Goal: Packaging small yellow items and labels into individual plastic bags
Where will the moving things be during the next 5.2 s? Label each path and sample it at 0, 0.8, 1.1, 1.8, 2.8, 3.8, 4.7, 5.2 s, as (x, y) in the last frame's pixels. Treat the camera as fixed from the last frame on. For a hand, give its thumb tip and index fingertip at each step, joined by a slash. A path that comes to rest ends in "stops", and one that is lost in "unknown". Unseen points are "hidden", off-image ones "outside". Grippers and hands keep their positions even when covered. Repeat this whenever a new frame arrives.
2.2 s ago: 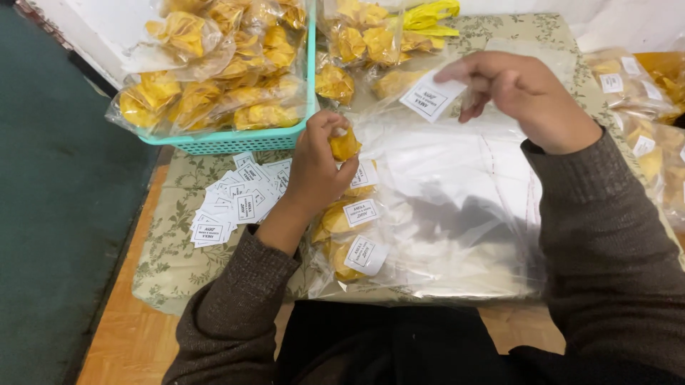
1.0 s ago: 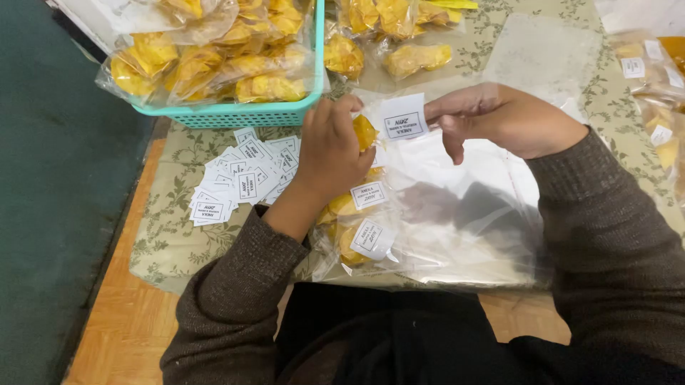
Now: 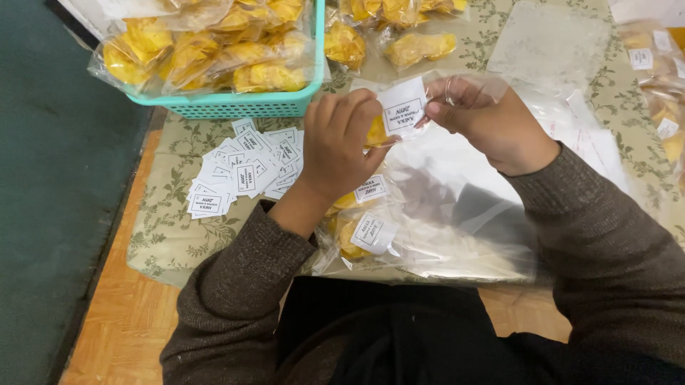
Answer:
small clear bag of yellow chips: (385, 122) (395, 131) (396, 131) (421, 138) (422, 133) (606, 71) (554, 154) (501, 185)
white printed paper label: (404, 108) (407, 129) (413, 129) (420, 130) (448, 117) (635, 88) (591, 141) (531, 171)
large clear plastic bag: (437, 209) (437, 209) (437, 209) (437, 209) (437, 209) (452, 202) stops
left hand: (399, 133)/(377, 110) (409, 161)/(395, 89) (411, 157)/(404, 124) (405, 141)/(407, 112) (399, 142)/(382, 76) (504, 124)/(520, 135) (533, 110)/(536, 118) (551, 122)/(544, 127)
right hand: (427, 110)/(426, 108) (437, 118)/(414, 104) (452, 111)/(466, 106) (427, 105)/(429, 102) (432, 119)/(440, 108) (631, 84)/(632, 69) (573, 129)/(585, 127) (521, 164)/(546, 164)

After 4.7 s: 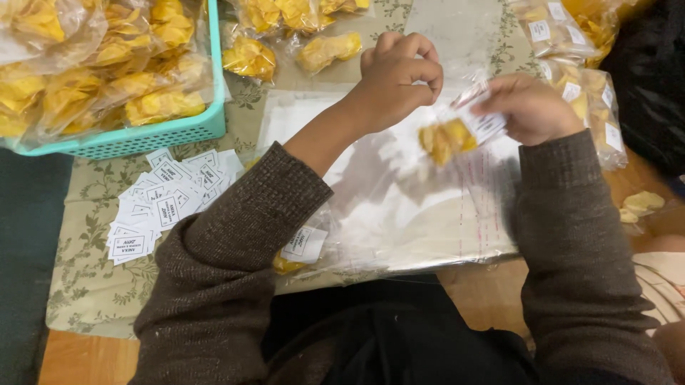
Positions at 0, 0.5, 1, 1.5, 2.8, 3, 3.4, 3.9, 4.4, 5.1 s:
small clear bag of yellow chips: (455, 135) (416, 172) (371, 202) (366, 229) (359, 241) stops
white printed paper label: (482, 118) (438, 155) (392, 187) (384, 222) (384, 237) stops
small clear bag of yellow chips: (167, 106) (167, 106) (167, 106) (167, 106) (167, 106) (167, 106) (167, 106) (169, 100) (241, 149) (278, 182)
large clear plastic bag: (385, 195) (383, 196) (381, 198) (367, 206) stops
left hand: (428, 97)/(431, 104) (446, 105)/(439, 111) (457, 112)/(457, 116) (376, 243)/(376, 171) (242, 209)/(231, 179) (234, 185)/(226, 165) (246, 167)/(246, 163) (224, 161)/(225, 161) (157, 138)/(220, 118) (270, 137)/(315, 160)
right hand: (471, 108)/(478, 104) (434, 148)/(453, 145) (408, 193)/(374, 175) (399, 219)/(369, 207) (511, 98)/(488, 100) (459, 36)/(445, 44) (241, 73)/(254, 73) (207, 79)/(232, 92) (299, 110)/(308, 107) (307, 187)/(291, 159)

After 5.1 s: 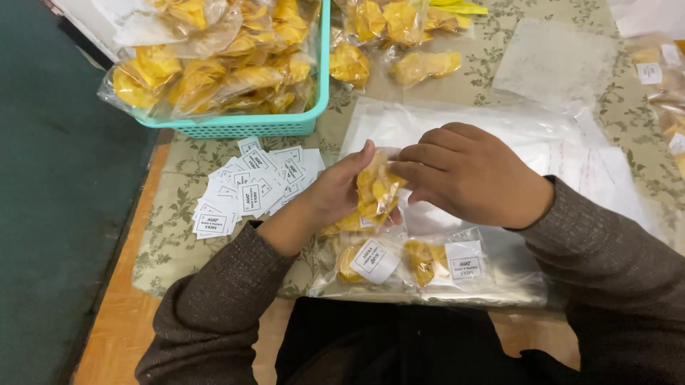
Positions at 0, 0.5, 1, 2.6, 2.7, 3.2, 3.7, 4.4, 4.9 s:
small clear bag of yellow chips: (375, 190) (386, 183) (395, 168) (358, 133) (321, 115) (191, 94) (206, 92) (231, 87) (320, 128)
left hand: (373, 145)/(409, 174) (388, 184)/(410, 167) (395, 189)/(406, 170) (376, 148)/(371, 121) (341, 126)/(333, 100) (190, 92)/(175, 66) (205, 86)/(186, 67) (237, 85)/(218, 62) (330, 143)/(343, 111)
right hand: (402, 201)/(393, 171) (439, 159)/(429, 159) (526, 55)/(510, 38) unknown

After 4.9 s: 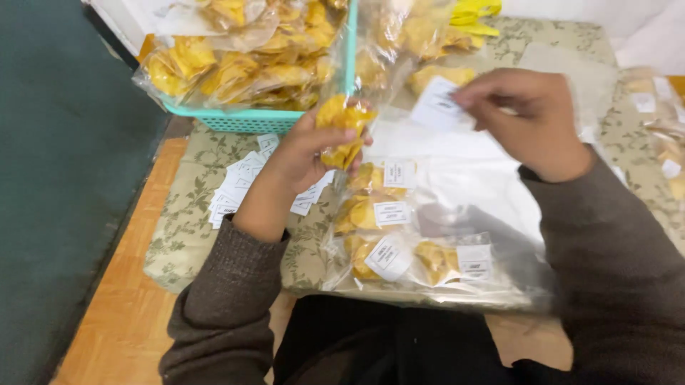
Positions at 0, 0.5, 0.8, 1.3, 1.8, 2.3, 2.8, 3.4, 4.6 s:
small clear bag of yellow chips: (346, 123) (389, 148) (388, 153) (388, 139) (385, 139) (387, 143) (390, 141) (385, 141) (391, 145)
white printed paper label: (440, 104) (529, 60) (530, 61) (489, 118) (440, 134) (427, 143) (422, 138) (403, 140) (391, 144)
left hand: (354, 137)/(367, 109) (388, 178)/(396, 147) (390, 181)/(397, 149) (393, 167)/(391, 118) (383, 161)/(371, 101) (382, 164)/(375, 104) (394, 160)/(374, 101) (379, 163)/(369, 99) (416, 175)/(375, 98)
right hand: (464, 96)/(459, 92) (572, 73)/(562, 60) (570, 64)/(555, 67) (552, 95)/(509, 98) (578, 132)/(459, 125) (578, 143)/(443, 144) (565, 150)/(463, 139) (452, 169)/(425, 122) (457, 151)/(439, 129)

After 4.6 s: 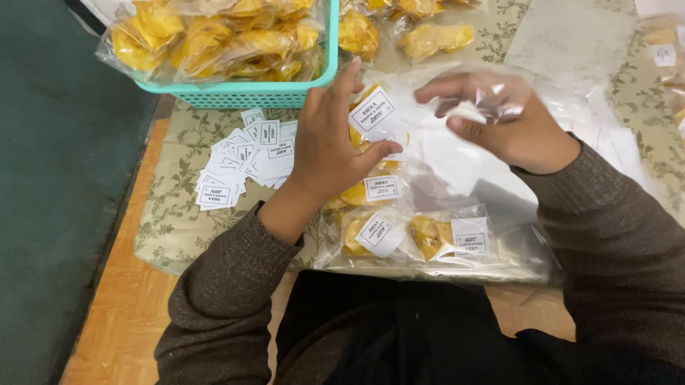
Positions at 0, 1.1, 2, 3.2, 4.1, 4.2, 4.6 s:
small clear bag of yellow chips: (375, 118) (491, 74) (499, 76) (555, 153) (534, 177) (538, 177) (507, 150)
white printed paper label: (376, 115) (498, 83) (519, 82) (587, 108) (546, 158) (550, 155) (528, 140)
large clear plastic bag: (445, 203) (445, 203) (445, 203) (469, 193) (463, 190) stops
left hand: (405, 148)/(355, 64) (487, 28)/(472, 50) (493, 111)/(503, 64) (569, 109)/(578, 103) (569, 101)/(575, 101) (567, 103)/(570, 104) (567, 101)/(567, 106)
right hand: (446, 121)/(426, 97) (560, 18)/(551, 33) (529, 67)/(524, 44) (574, 130)/(554, 123) (537, 151)/(527, 151) (538, 147)/(532, 148) (536, 125)/(525, 126)

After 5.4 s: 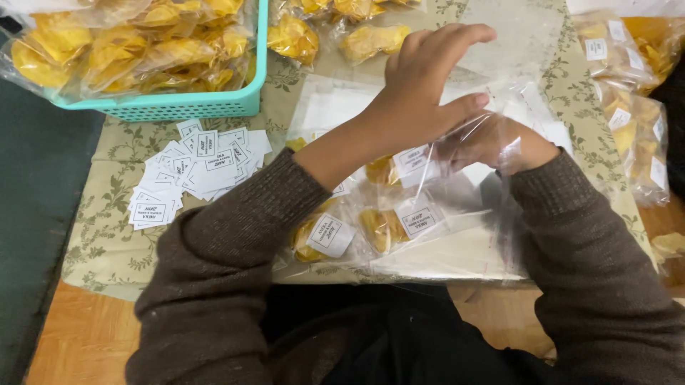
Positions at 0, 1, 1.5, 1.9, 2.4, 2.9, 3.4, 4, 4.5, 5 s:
small clear bag of yellow chips: (396, 169) (387, 191) (388, 198) stops
white printed paper label: (415, 165) (404, 190) (408, 197) stops
small clear bag of yellow chips: (375, 42) (375, 42) (375, 42) (366, 42) (371, 79) (358, 120) (360, 111) (378, 140) (386, 145) (368, 129)
left hand: (482, 102)/(492, 42) (413, 226)/(418, 166) (340, 126)/(374, 91) (250, 68)/(295, 69) (362, 117)/(365, 85) (365, 137)/(351, 84) (354, 137)/(335, 74) (385, 173)/(356, 154) (379, 177)/(381, 147) (371, 156)/(365, 128)
right hand: (446, 160)/(432, 154) (535, 131)/(530, 139) (424, 150)/(424, 142) (368, 55)/(367, 35) (391, 66)/(377, 83) (352, 139)/(347, 112) (442, 53)/(436, 58) (470, 39)/(467, 8) (487, 16)/(486, 14) (446, 46)/(453, 37)

